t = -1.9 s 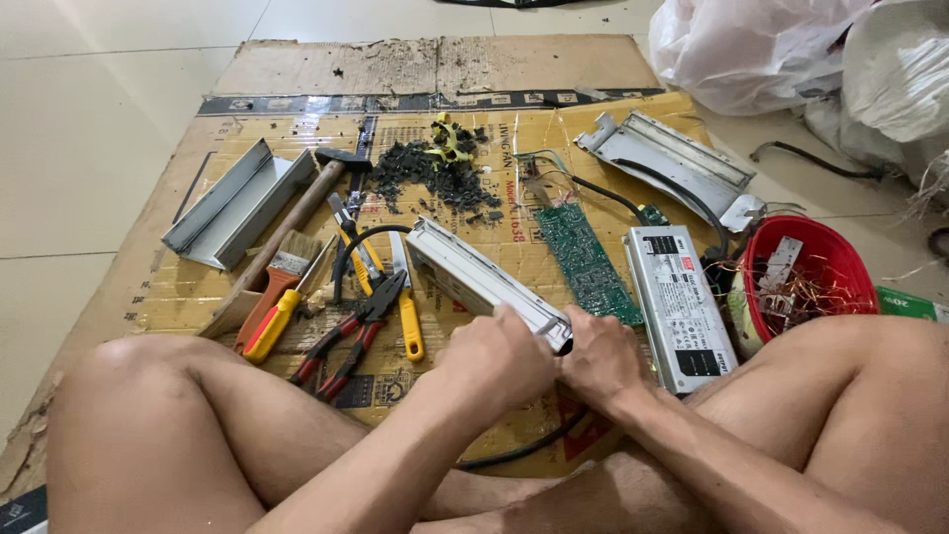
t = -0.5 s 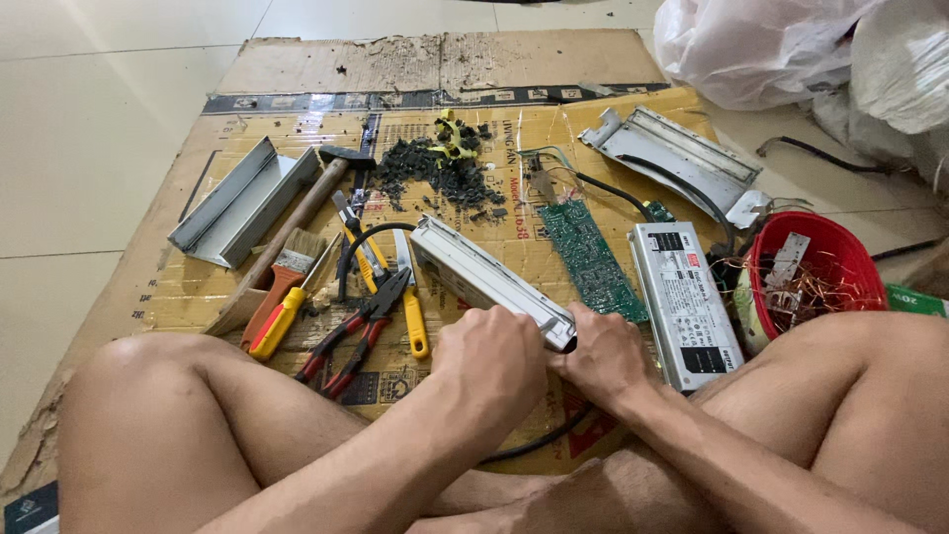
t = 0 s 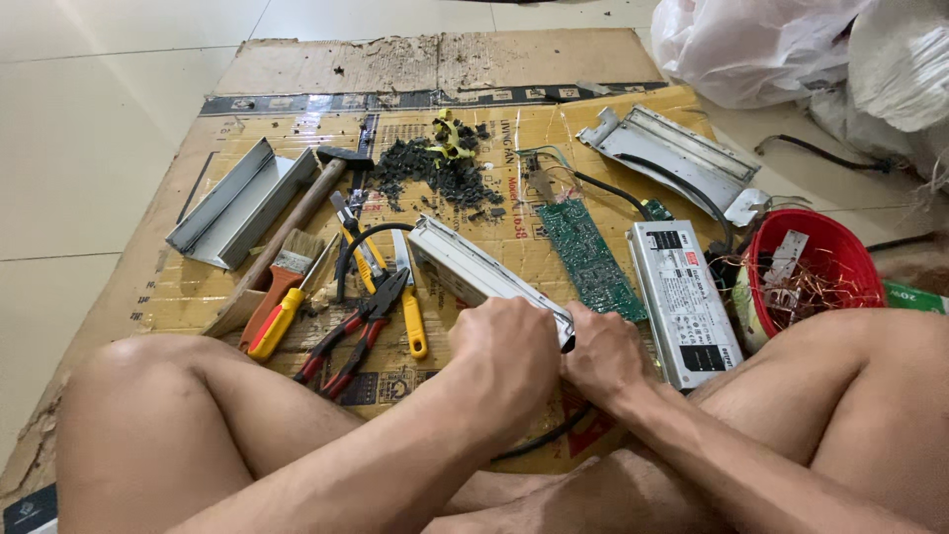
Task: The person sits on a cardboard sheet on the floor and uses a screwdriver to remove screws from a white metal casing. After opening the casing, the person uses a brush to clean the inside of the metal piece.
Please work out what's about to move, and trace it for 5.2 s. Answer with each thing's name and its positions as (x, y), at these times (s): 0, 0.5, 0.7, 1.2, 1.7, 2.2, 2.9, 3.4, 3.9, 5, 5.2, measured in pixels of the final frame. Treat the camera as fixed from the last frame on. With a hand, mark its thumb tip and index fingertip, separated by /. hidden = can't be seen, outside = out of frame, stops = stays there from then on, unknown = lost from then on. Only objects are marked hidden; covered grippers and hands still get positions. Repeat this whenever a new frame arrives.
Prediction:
left hand: (527, 347)/(519, 359) (534, 342)/(517, 351) (536, 330)/(527, 344) (552, 335)/(530, 355) (541, 336)/(518, 365) (553, 331)/(554, 375) (552, 320)/(520, 341) (565, 325)/(544, 359) (539, 354)/(514, 360) (521, 354)/(502, 360) (554, 362)/(523, 371)
right hand: (549, 354)/(564, 337) (561, 352)/(560, 335) (568, 348)/(570, 332) (568, 348)/(569, 333) (552, 362)/(563, 341) (566, 330)/(571, 315) (536, 360)/(567, 340) (557, 342)/(571, 323) (550, 356)/(565, 335) (544, 356)/(560, 336) (554, 354)/(565, 335)

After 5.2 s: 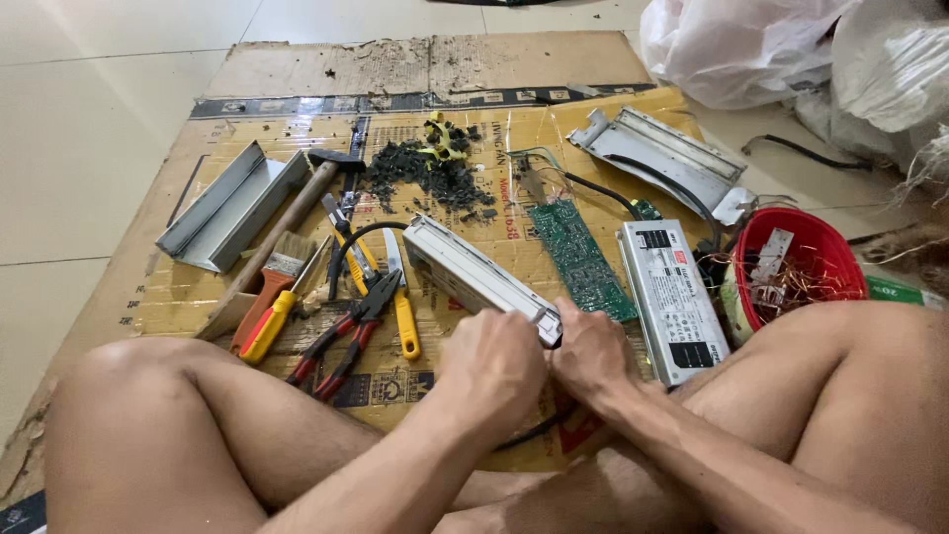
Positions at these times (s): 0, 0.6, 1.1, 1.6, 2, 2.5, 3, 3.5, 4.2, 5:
white metal power supply casing with black cable: (480, 277) (478, 283) (473, 267) (475, 282) (474, 282) (476, 281) (479, 293) stops
flat screwdriver with amber handle: (534, 320) (528, 326) (525, 330) (522, 333) (526, 328) (521, 325) (478, 350) (488, 349) (505, 327) (516, 328)
left hand: (540, 364)/(510, 373) (518, 331)/(489, 371) (506, 335)/(467, 328) (524, 331)/(528, 347) (530, 335)/(510, 394) (515, 328)/(480, 374) (488, 354)/(474, 381) (491, 357)/(474, 398) (481, 346)/(465, 358) (504, 347)/(485, 365)
right hand: (540, 357)/(551, 337) (526, 356)/(545, 334) (520, 358)/(547, 338) (506, 346)/(544, 315) (523, 365)/(537, 331) (514, 366)/(540, 343) (515, 343)/(547, 329) (540, 316)/(541, 321) (512, 358)/(542, 333) (535, 364)/(550, 338)

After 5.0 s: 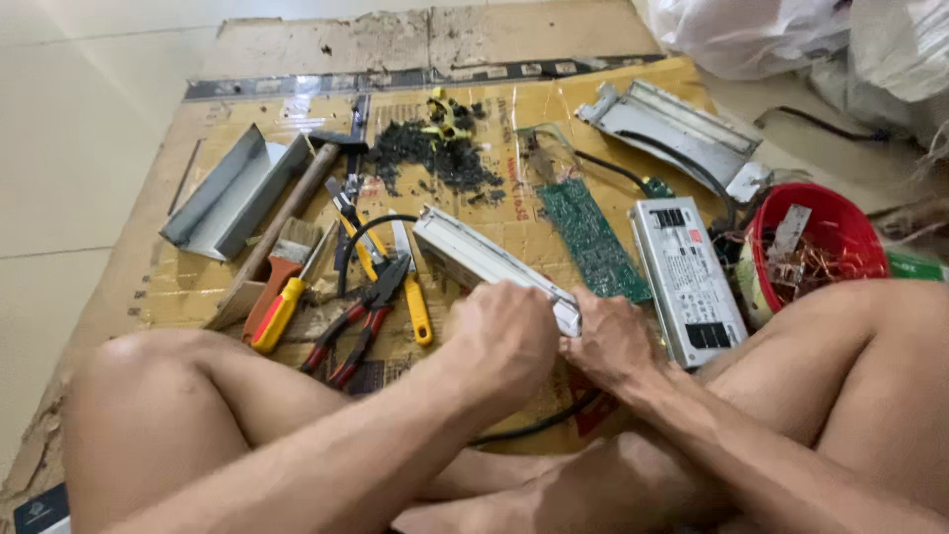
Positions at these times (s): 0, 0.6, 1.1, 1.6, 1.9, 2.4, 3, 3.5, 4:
flat screwdriver with amber handle: (541, 307) (548, 308) (559, 312) (561, 312) (562, 312) (564, 310) (552, 304) (531, 308) (548, 306)
left hand: (530, 327)/(510, 345) (526, 345)/(503, 359) (569, 318)/(554, 364) (569, 330)/(557, 373) (580, 317)/(564, 360) (590, 317)/(567, 367) (556, 300)/(513, 335) (533, 330)/(495, 350) (547, 320)/(530, 370)

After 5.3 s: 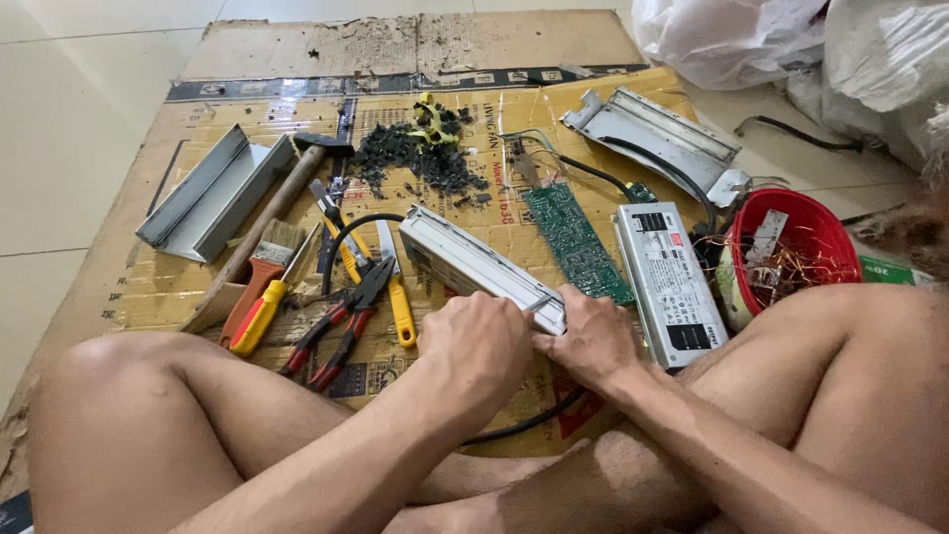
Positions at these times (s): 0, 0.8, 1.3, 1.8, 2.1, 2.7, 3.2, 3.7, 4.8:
flat screwdriver with amber handle: (531, 309) (544, 312) (540, 297) (519, 299) (507, 316) (531, 300) (535, 297) (526, 300) (480, 298)
left hand: (530, 323)/(498, 353) (538, 317)/(551, 375) (527, 286)/(505, 350) (506, 302)/(487, 317) (510, 311)/(522, 338) (522, 294)/(505, 352) (525, 294)/(490, 353) (516, 288)/(497, 344) (480, 305)/(450, 333)
right hand: (524, 338)/(551, 312) (547, 316)/(565, 313) (528, 328)/(556, 303) (529, 338)/(556, 312) (521, 338)/(549, 312) (527, 343)/(555, 317) (524, 345)/(553, 316) (523, 340)/(555, 316) (525, 362)/(547, 322)

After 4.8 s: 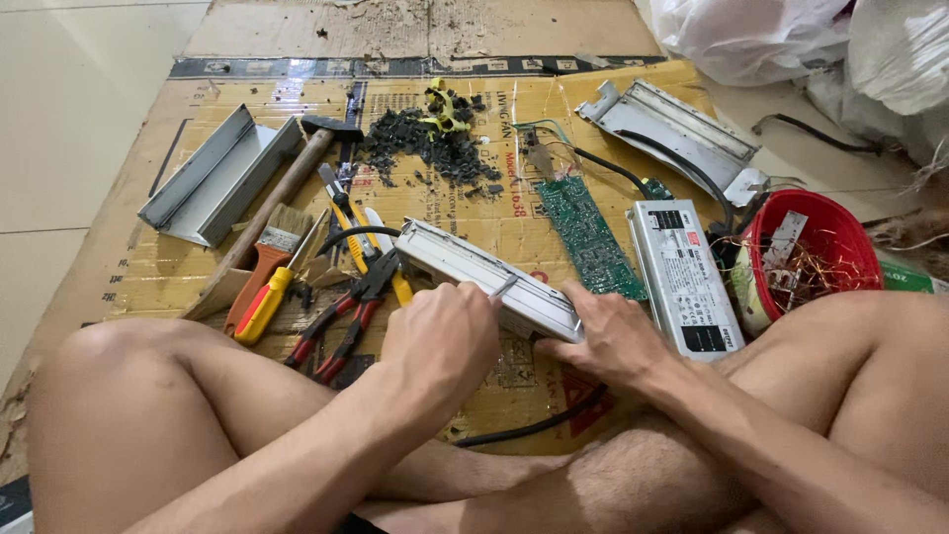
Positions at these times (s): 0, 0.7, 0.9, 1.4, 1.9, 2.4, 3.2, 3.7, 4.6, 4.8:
flat screwdriver with amber handle: (498, 294) (502, 295) (508, 289) (514, 305) (507, 291) (514, 290) (543, 307) (520, 283) stops
left hand: (498, 302)/(465, 328) (495, 296)/(470, 338) (505, 291)/(519, 335) (513, 305)/(478, 348) (504, 298)/(480, 341) (510, 289)/(483, 343) (539, 313)/(504, 356) (499, 316)/(469, 329) (514, 284)/(497, 331) (514, 283)/(533, 333)
right hand: (538, 359)/(562, 319) (524, 332)/(552, 310) (516, 339)/(558, 314) (520, 334)/(555, 314) (525, 336)/(553, 310) (529, 332)/(558, 308) (523, 338)/(555, 310) (527, 333)/(558, 308) stops

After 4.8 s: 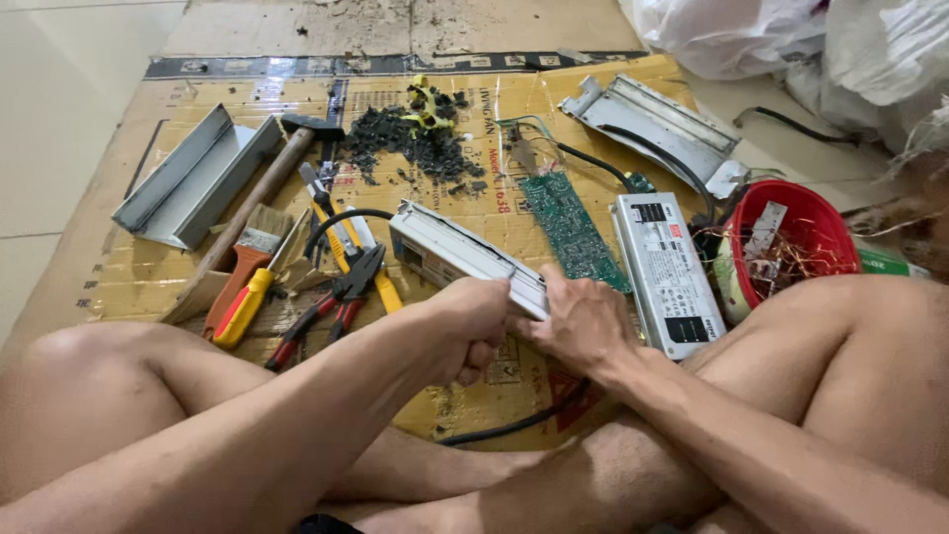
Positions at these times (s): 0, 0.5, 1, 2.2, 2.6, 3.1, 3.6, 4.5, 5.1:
flat screwdriver with amber handle: (507, 277) (527, 260) (495, 297) (508, 277) (507, 279) (497, 276) (498, 282) (527, 304) (454, 318)
left hand: (495, 280)/(515, 329) (525, 270)/(494, 297) (483, 299)/(456, 326) (506, 300)/(470, 321) (503, 289)/(500, 329) (490, 282)/(467, 321) (502, 295)/(498, 335) (517, 309)/(508, 345) (457, 327)/(454, 356)
right hand: (513, 325)/(547, 303) (516, 324)/(547, 299) (504, 328)/(536, 313) (522, 320)/(545, 293) (514, 324)/(540, 300) (512, 328)/(540, 303) (504, 328)/(537, 304) (525, 343)/(547, 320) (556, 331)/(569, 299)

